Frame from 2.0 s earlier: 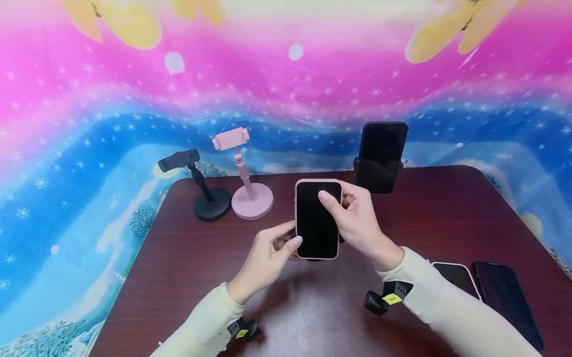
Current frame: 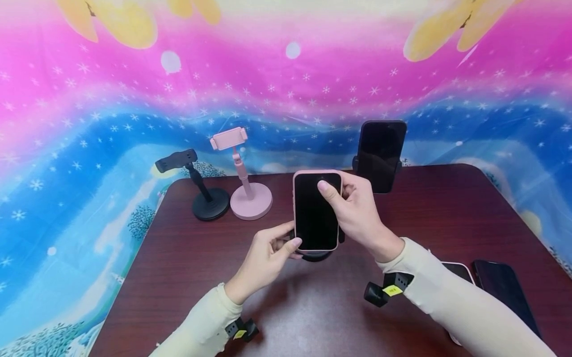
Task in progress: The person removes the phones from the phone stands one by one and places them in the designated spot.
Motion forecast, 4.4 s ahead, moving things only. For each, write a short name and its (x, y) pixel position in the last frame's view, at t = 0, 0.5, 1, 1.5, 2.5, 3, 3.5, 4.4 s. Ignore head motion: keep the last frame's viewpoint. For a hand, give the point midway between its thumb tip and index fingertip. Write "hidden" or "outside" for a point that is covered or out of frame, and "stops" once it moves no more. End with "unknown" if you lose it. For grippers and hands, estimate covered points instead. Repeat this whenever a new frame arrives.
phone in pink case: (317, 210) (319, 210) (320, 209) (321, 207) (320, 205) (345, 165) (345, 171) (352, 184)
left hand: (307, 231) (306, 230) (305, 231) (306, 230) (305, 233) (301, 245) (302, 248) (306, 248)
right hand: (320, 183) (322, 181) (322, 180) (324, 178) (326, 172) (356, 130) (353, 137) (358, 151)

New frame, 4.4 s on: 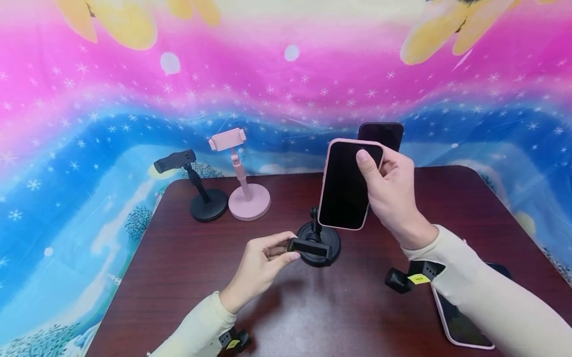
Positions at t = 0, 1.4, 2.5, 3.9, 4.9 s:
phone in pink case: (349, 184) (371, 206) (377, 218) (390, 248) (411, 255)
black phone stand with top mount: (316, 244) (318, 238) (318, 237) (308, 221) (299, 196)
left hand: (304, 248) (308, 237) (314, 239) (300, 214) (288, 183)
right hand: (356, 152) (377, 175) (383, 190) (393, 224) (423, 236)

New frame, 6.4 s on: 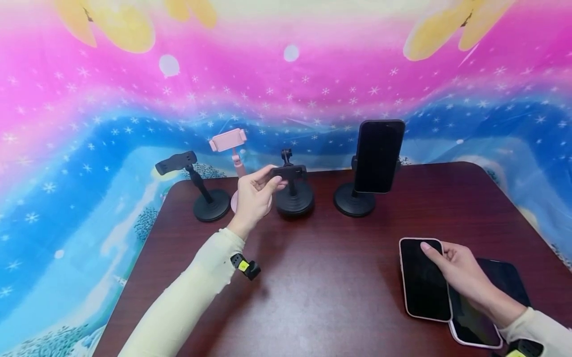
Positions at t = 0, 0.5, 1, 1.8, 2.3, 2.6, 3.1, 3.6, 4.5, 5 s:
phone in pink case: (425, 279) (424, 287) (427, 294) (427, 294) (426, 295) (423, 297) (427, 297) (429, 298) (419, 289) (417, 290)
right hand: (427, 256) (425, 261) (426, 268) (422, 269) (418, 261) (417, 262) (416, 263) (421, 266) (429, 259) (410, 264)

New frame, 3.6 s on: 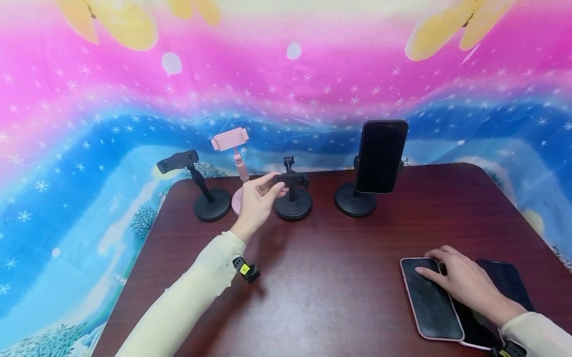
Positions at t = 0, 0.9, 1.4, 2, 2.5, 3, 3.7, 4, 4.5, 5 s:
phone in pink case: (431, 298) (420, 289) (419, 290) (422, 292) (429, 299) (442, 305) stops
left hand: (287, 179) (287, 178) (287, 178) (287, 179) (286, 180) (286, 181) (281, 184) (273, 192) (290, 211) (321, 212)
right hand: (423, 266) (430, 259) (411, 265) (405, 274) (411, 281) (419, 287) (423, 277) (421, 266) (419, 253) (410, 238)

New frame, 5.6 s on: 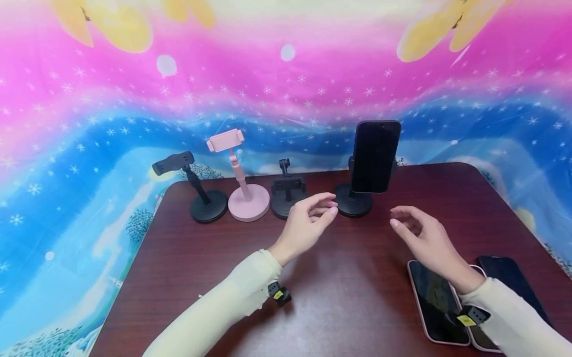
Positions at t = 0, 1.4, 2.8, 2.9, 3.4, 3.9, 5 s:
phone in black case: (375, 157) (375, 157) (351, 186) (348, 190) (329, 200) (314, 211) (310, 216)
black round-base phone stand: (355, 195) (356, 197) (334, 237) (331, 240) (319, 250) (308, 256) (306, 259)
left hand: (340, 203) (358, 161) (331, 193) (327, 196) (309, 209) (294, 220) (292, 224)
right hand: (394, 217) (389, 161) (368, 193) (365, 196) (347, 208) (331, 216) (327, 220)

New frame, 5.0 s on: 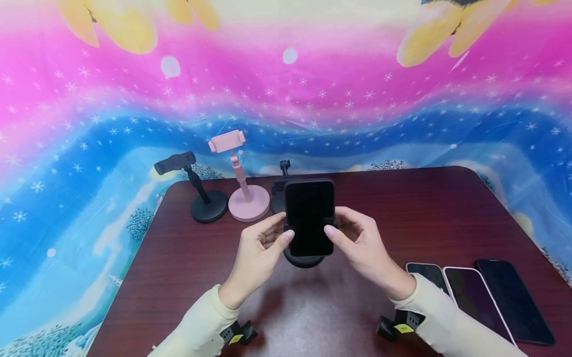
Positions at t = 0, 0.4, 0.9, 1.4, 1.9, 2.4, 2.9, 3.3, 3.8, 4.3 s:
phone in black case: (310, 217) (311, 218) (311, 219) (311, 217) (311, 218) (311, 218) (311, 217) (310, 214) (310, 209) (310, 203)
right hand: (327, 221) (325, 201) (309, 199) (306, 201) (307, 201) (307, 199) (307, 196) (306, 193) (305, 186) (304, 181)

